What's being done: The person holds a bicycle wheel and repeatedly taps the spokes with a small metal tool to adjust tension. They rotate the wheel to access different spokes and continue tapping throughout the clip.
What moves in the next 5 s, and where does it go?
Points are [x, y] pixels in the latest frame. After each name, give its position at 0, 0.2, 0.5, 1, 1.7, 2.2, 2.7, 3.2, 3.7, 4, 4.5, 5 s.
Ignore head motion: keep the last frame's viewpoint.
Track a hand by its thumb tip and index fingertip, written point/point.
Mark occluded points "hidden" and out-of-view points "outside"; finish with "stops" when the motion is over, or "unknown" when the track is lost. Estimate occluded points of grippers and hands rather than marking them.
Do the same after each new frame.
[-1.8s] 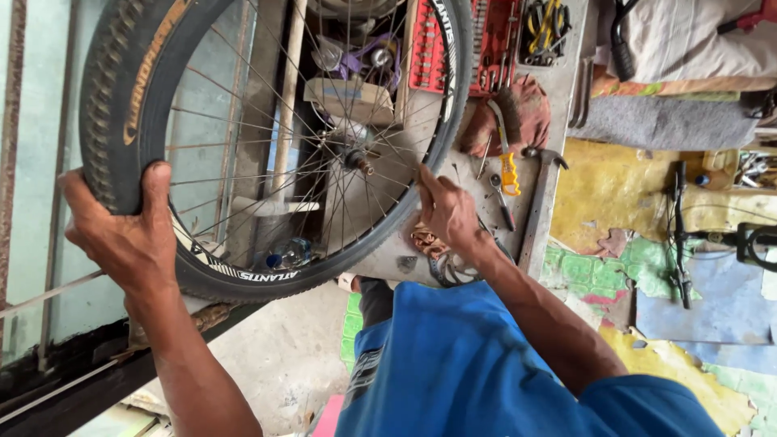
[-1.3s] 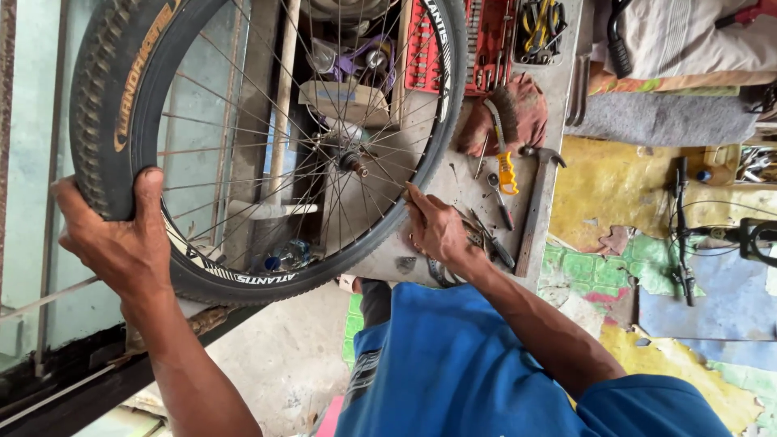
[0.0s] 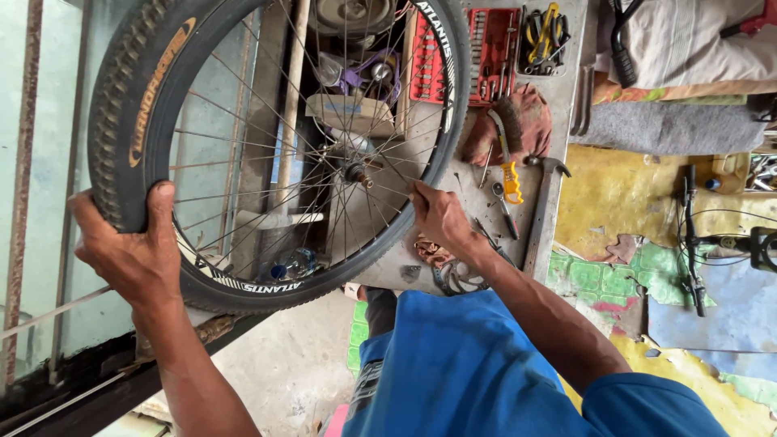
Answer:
bicycle wheel with black tire: [316, 141] [316, 142] [317, 142] [317, 143] [318, 145] [314, 149] [307, 157] [313, 151] [318, 146] [319, 142] stops
thin flat metal tool: [409, 181] [405, 198] [379, 172] [357, 164] [340, 181] [437, 249] [404, 312] [342, 281] [374, 260] [391, 253] [397, 253] [406, 249]
left hand: [162, 197]/[122, 197] [170, 194]/[126, 199] [176, 195]/[133, 197] [179, 190]/[133, 200] [186, 181]/[146, 190] [210, 166]/[160, 173] [223, 163]/[171, 147] [223, 158]/[174, 142] [199, 166]/[151, 162] [188, 166]/[141, 164] [179, 169]/[142, 167] [176, 170]/[137, 165]
right hand: [417, 197]/[416, 201] [434, 207]/[426, 196] [427, 190]/[421, 165] [416, 168]/[406, 161] [433, 169]/[423, 154] [497, 253]/[501, 248] [474, 295]/[480, 287] [437, 249]/[442, 233] [412, 208]/[412, 199] [412, 207]/[412, 202] [412, 216]/[411, 210] [416, 210]/[416, 202]

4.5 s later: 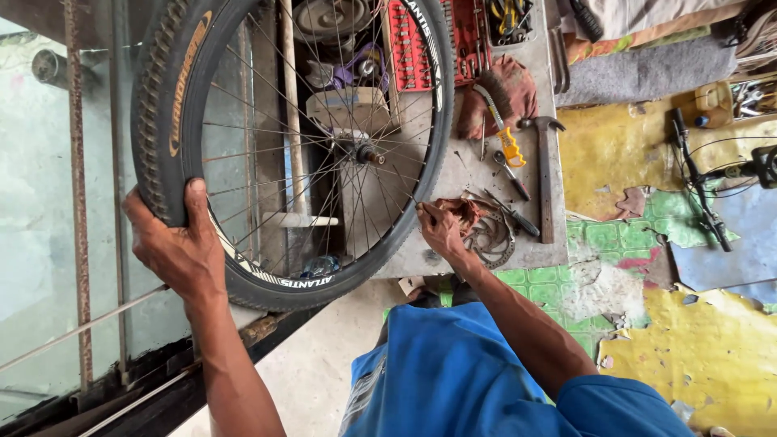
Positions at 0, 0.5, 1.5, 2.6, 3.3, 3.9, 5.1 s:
small crumpled orange-brown rag: [460, 215] [460, 215] [450, 220] [386, 144] [378, 149] [381, 132] [323, 16]
left hand: [197, 183]/[163, 188] [195, 184]/[159, 187] [206, 175]/[168, 182] [194, 185]/[152, 190] [191, 201]/[153, 204] [194, 198]/[157, 203] [208, 180]/[169, 186]
right hand: [418, 205]/[416, 201] [420, 198]/[419, 192] [459, 215]/[463, 189] [380, 151]/[378, 143] [381, 140]/[377, 152] [386, 133]/[374, 138] [352, 23]/[342, 0]

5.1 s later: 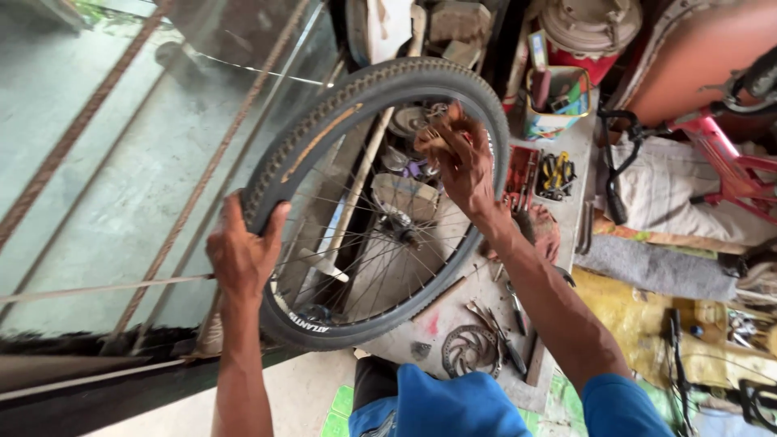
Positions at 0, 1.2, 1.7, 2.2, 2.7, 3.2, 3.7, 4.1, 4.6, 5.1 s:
bicycle wheel with black tire: [379, 211] [377, 213] [378, 212] [383, 214] [383, 225] [386, 224] [389, 223] [392, 223] [384, 221] [383, 210]
small crumpled orange-brown rag: [442, 137] [481, 148] [494, 173] [462, 256] [406, 320] [348, 328] [318, 281] [394, 330] [340, 327] [430, 330]
left hand: [286, 206]/[252, 197] [282, 211]/[248, 203] [279, 208]/[245, 200] [285, 202]/[245, 197] [306, 195]/[263, 187] [315, 191]/[277, 182] [318, 183]/[283, 175] [317, 180]/[285, 171] [294, 192]/[258, 183] [281, 199]/[246, 189]
right hand: [450, 142]/[452, 126] [482, 133]/[481, 131] [497, 172]/[497, 163] [458, 243]/[455, 238] [398, 317]/[398, 311] [335, 333]/[337, 334] [312, 286]/[313, 280] [387, 325]/[376, 331] [336, 333]/[330, 324] [434, 323]/[434, 319]

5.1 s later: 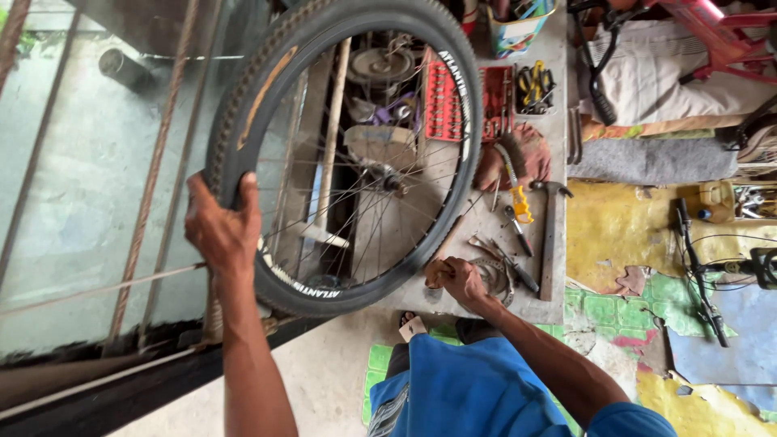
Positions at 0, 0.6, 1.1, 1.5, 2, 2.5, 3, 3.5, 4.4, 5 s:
bicycle wheel with black tire: [357, 165] [351, 166] [349, 167] [352, 165] [354, 166] [357, 166] [348, 168] [349, 172] [349, 170] [337, 171]
small crumpled orange-brown rag: [437, 274] [447, 268] [444, 272] [441, 276] [438, 277] [374, 262] [439, 276] [442, 282] stops
left hand: [249, 177]/[211, 176] [234, 186]/[195, 186] [227, 196]/[189, 188] [236, 198]/[189, 186] [227, 200]/[194, 185] [232, 198]/[197, 186] [228, 204]/[197, 197] [229, 207]/[197, 201] [235, 203]/[196, 206] [216, 216]/[180, 214]
right hand: [438, 267]/[438, 263] [446, 260]/[438, 267] [438, 268]/[441, 263] [439, 268]/[434, 267] [436, 274]/[440, 273] [383, 262]/[383, 259] [445, 279]/[443, 269] [498, 262]/[502, 262] [500, 196]/[499, 194] [501, 189]/[496, 189]

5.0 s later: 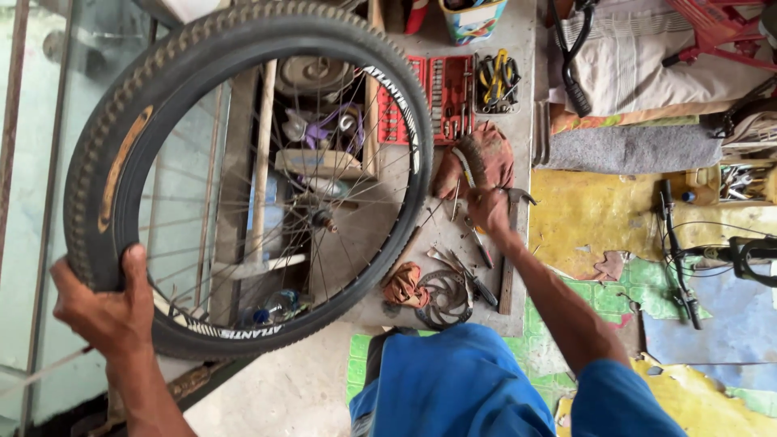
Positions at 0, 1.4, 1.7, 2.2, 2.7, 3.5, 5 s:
bicycle wheel with black tire: [277, 188] [286, 187] [294, 188] [294, 190] [283, 191] [292, 192] [291, 188]
yellow utility knife: hidden hidden [381, 166] [289, 232] [260, 208] [247, 215] [220, 171]
left hand: [136, 258]/[97, 257] [155, 263]/[107, 256] [161, 260]/[96, 240] [178, 244]/[111, 216] [182, 246]/[111, 217] [185, 240]/[115, 220] [207, 238]/[125, 212]
right hand: [467, 187]/[463, 187] [490, 109]/[493, 101] [399, 199]/[392, 189] [311, 254]/[317, 252] [274, 215]/[257, 200] [257, 222]/[242, 206] [244, 162]/[229, 160]

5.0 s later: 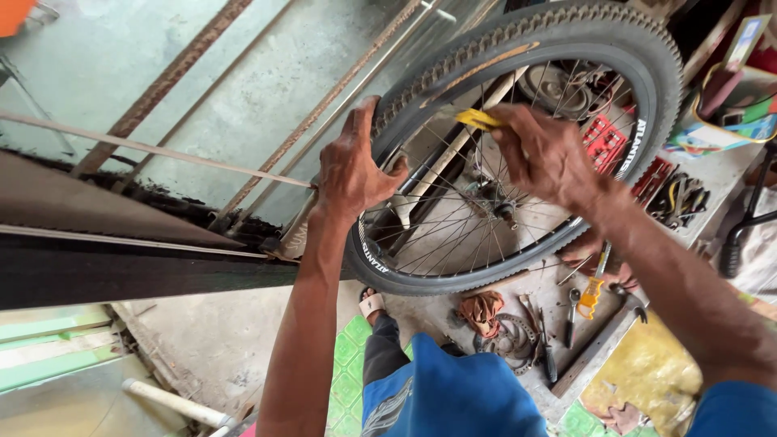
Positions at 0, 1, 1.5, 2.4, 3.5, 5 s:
bicycle wheel with black tire: [507, 170] [511, 175] [512, 176] [509, 175] [506, 175] [492, 167]
yellow utility knife: [478, 119] [387, 205] [364, 178] [357, 174] [359, 191] [602, 297]
left hand: [401, 161]/[371, 97] [377, 129]/[378, 95] [391, 133]/[379, 102] [396, 137]/[363, 79] [392, 139]/[367, 82] [401, 138]/[364, 105]
right hand: [503, 126]/[496, 116] [384, 208]/[387, 199] [359, 178]/[370, 175] [359, 170]/[367, 170] [364, 186]/[370, 188] [591, 298]/[582, 296]

